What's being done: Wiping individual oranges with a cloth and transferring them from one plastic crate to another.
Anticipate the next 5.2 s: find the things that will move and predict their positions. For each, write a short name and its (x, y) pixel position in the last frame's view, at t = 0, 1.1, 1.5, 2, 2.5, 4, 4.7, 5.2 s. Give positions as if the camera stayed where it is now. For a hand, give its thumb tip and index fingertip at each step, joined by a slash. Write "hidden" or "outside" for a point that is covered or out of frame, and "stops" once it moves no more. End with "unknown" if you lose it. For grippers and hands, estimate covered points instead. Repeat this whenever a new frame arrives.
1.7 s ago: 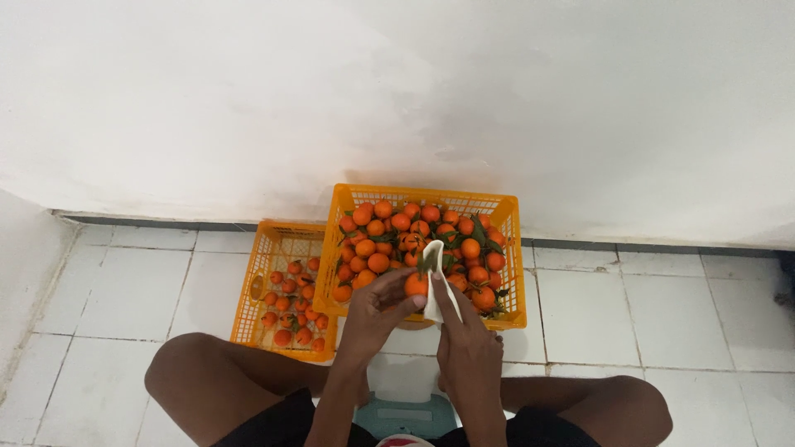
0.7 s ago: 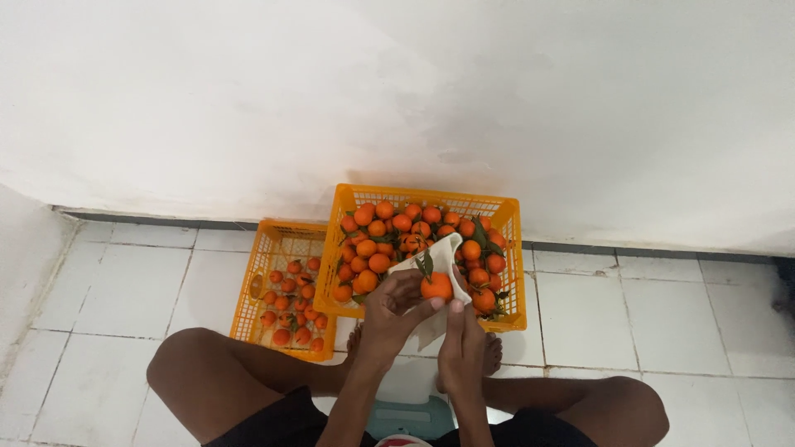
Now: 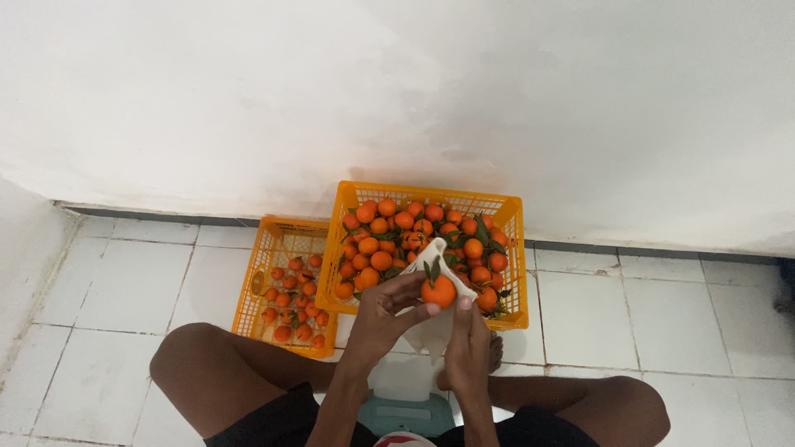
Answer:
orange with green leaves: (439, 292) (418, 281) (426, 318) (423, 282) (438, 301) (426, 285) (426, 291) (426, 316)
white cloth with printed lettering: (440, 269) (438, 276) (423, 289) (441, 274) (435, 277) (443, 284) (443, 281) (430, 286)
left hand: (436, 314)/(431, 276) (421, 303)/(403, 249) (419, 333)/(408, 255) (423, 301)/(395, 243) (436, 328)/(430, 285) (431, 309)/(415, 283) (431, 316)/(424, 281) (428, 336)/(427, 311)
right hand: (466, 304)/(448, 300) (438, 309)/(433, 280) (452, 307)/(435, 327) (445, 312)/(440, 283) (462, 300)/(442, 274) (451, 315)/(444, 290) (446, 315)/(441, 287) (438, 313)/(427, 291)

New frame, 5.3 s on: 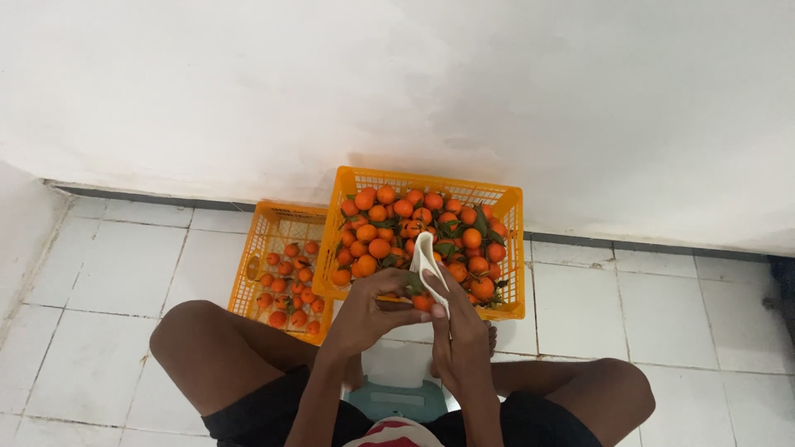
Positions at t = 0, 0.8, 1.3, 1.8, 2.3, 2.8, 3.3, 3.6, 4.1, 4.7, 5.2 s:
orange with green leaves: (424, 299) (432, 301) (418, 267) (427, 274) (433, 272) (449, 289) (438, 297) (430, 291) (429, 303) (423, 272) (422, 268)
white cloth with printed lettering: (429, 269) (444, 287) (439, 299) (444, 311) (450, 280) (470, 272) (442, 278) (442, 278) (440, 273) (438, 289) (438, 279)
left hand: (429, 318)/(424, 303) (431, 326)/(430, 296) (421, 290)/(415, 263) (432, 297)/(422, 265) (440, 297)/(429, 265) (447, 306)/(440, 271) (438, 317)/(437, 281) (432, 315)/(427, 285) (430, 323)/(425, 281) (429, 299)/(418, 262) (432, 297)/(417, 255)
right hand: (434, 304)/(427, 277) (461, 294)/(436, 279) (467, 295)/(446, 303) (457, 293)/(446, 294) (450, 305)/(460, 287) (466, 310)/(472, 286) (462, 324)/(459, 280) (459, 332)/(452, 277) (458, 329)/(436, 280) (459, 321)/(449, 278) (449, 324)/(445, 279)

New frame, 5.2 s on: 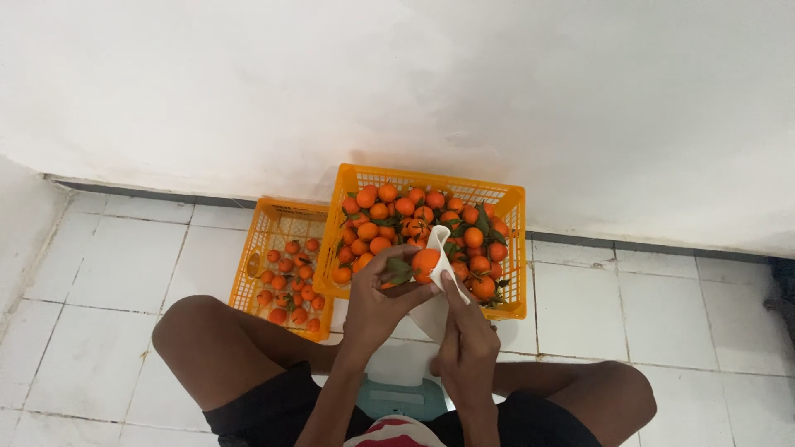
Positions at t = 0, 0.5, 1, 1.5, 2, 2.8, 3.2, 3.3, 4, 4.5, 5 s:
orange with green leaves: (426, 264) (427, 275) (440, 283) (418, 281) (429, 289) (431, 300) (431, 299) (431, 293) (433, 281) (425, 272) (437, 279)
left hand: (436, 293)/(421, 251) (441, 297)/(417, 262) (441, 315)/(440, 262) (427, 311)/(410, 279) (432, 315)/(424, 278) (423, 324)/(429, 279) (430, 326)/(429, 276) (434, 321)/(430, 267) (442, 311)/(428, 268) (438, 300)/(415, 269) (439, 309)/(433, 259)
right hand: (453, 320)/(449, 275) (451, 316)/(451, 277) (435, 313)/(458, 273) (446, 331)/(441, 279) (460, 328)/(447, 277) (460, 325)/(445, 279) (459, 325)/(443, 276) (459, 324)/(445, 273) (453, 311)/(451, 275) (450, 311)/(448, 273) (459, 307)/(458, 271)

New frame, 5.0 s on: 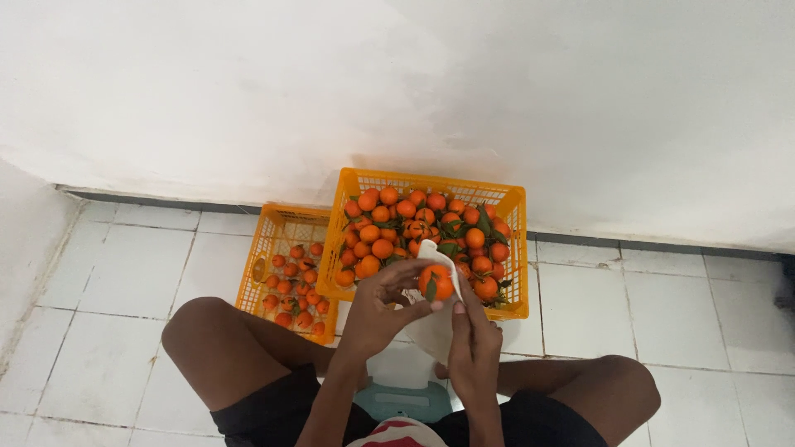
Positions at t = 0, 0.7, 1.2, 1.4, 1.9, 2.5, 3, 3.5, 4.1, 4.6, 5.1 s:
orange with green leaves: (436, 282) (428, 286) (419, 273) (428, 280) (432, 282) (440, 285) (433, 274) (447, 284) (444, 286) (442, 281) (448, 296)
white cloth with printed lettering: (447, 273) (442, 272) (440, 270) (440, 271) (442, 263) (425, 301) (422, 294) (427, 295) (416, 290) (425, 297) (426, 294)
left hand: (438, 311)/(432, 263) (435, 310)/(424, 267) (425, 301)/(413, 256) (431, 310)/(423, 262) (434, 311)/(427, 264) (438, 313)/(433, 271) (438, 302)/(424, 263) (447, 315)/(437, 269) (452, 311)/(440, 276) (447, 307)/(435, 272) (447, 319)/(443, 277)
right hand: (458, 309)/(457, 274) (453, 321)/(441, 278) (450, 325)/(440, 287) (453, 317)/(451, 276) (451, 308)/(454, 271) (472, 292)/(445, 278) (470, 297)/(449, 276) (467, 299)/(446, 284) stops

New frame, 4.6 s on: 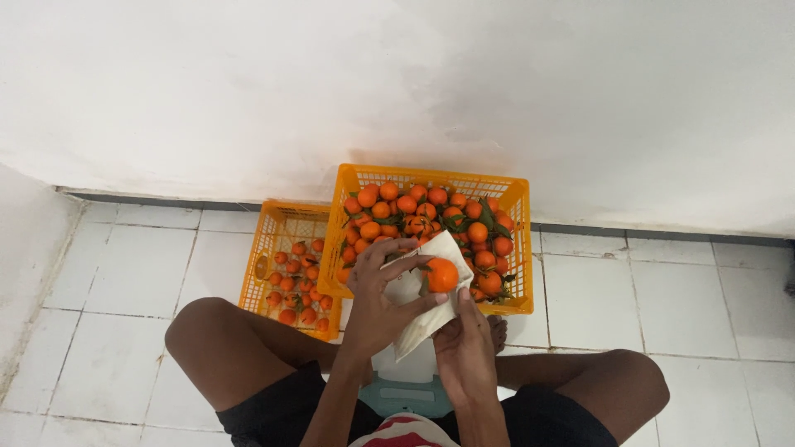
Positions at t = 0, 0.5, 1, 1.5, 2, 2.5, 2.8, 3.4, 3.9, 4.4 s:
orange with green leaves: (441, 276) (448, 290) (449, 275) (444, 276) (434, 277) (435, 281) (421, 259) (430, 279) (436, 286) (426, 264)
white cloth with printed lettering: (425, 292) (425, 288) (438, 268) (459, 248) (447, 249) (445, 253) (444, 258) (435, 266) (443, 255) (443, 257)
left hand: (447, 302)/(434, 266) (447, 314)/(442, 271) (451, 303)/(437, 259) (446, 299)/(434, 255) (441, 300)/(427, 261) (439, 305)/(430, 265) (426, 288)/(410, 247) (428, 305)/(422, 264) (434, 311)/(432, 268) (433, 290)/(417, 252)
right hand: (469, 294)/(444, 285) (466, 294)/(446, 281) (477, 291)/(450, 276) (463, 293)/(449, 282) (461, 296)/(456, 268) (459, 292)/(451, 273) (435, 306)/(439, 276) (462, 287)/(440, 279) (458, 292)/(449, 271) (449, 295)/(438, 277)

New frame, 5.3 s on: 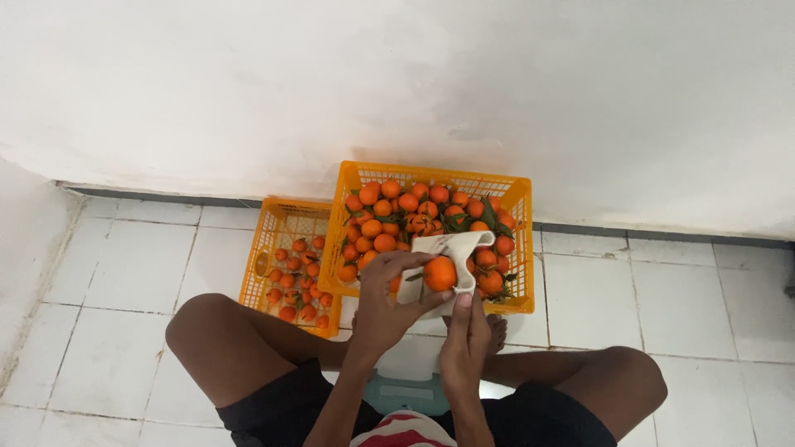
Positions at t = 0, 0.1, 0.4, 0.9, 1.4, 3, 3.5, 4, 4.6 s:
orange with green leaves: (440, 274) (447, 284) (440, 276) (447, 280) (446, 276) (272, 272) (277, 245) (282, 261) hidden
white cloth with printed lettering: (448, 257) (443, 262) (427, 293) (420, 287) (456, 293) hidden hidden (488, 314) (549, 276)
left hand: (449, 301)/(433, 260) (452, 312)/(440, 267) (450, 309)/(437, 264) (455, 312)/(442, 267) (455, 302)/(441, 260) (288, 272)/(277, 263) (286, 250)/(277, 240) (283, 244)/(275, 221) (371, 212)/(371, 189)
right hand: (468, 297)/(447, 287) (476, 294)/(455, 277) (469, 289)/(442, 277) (472, 292)/(453, 287) (489, 304)/(461, 292) unknown

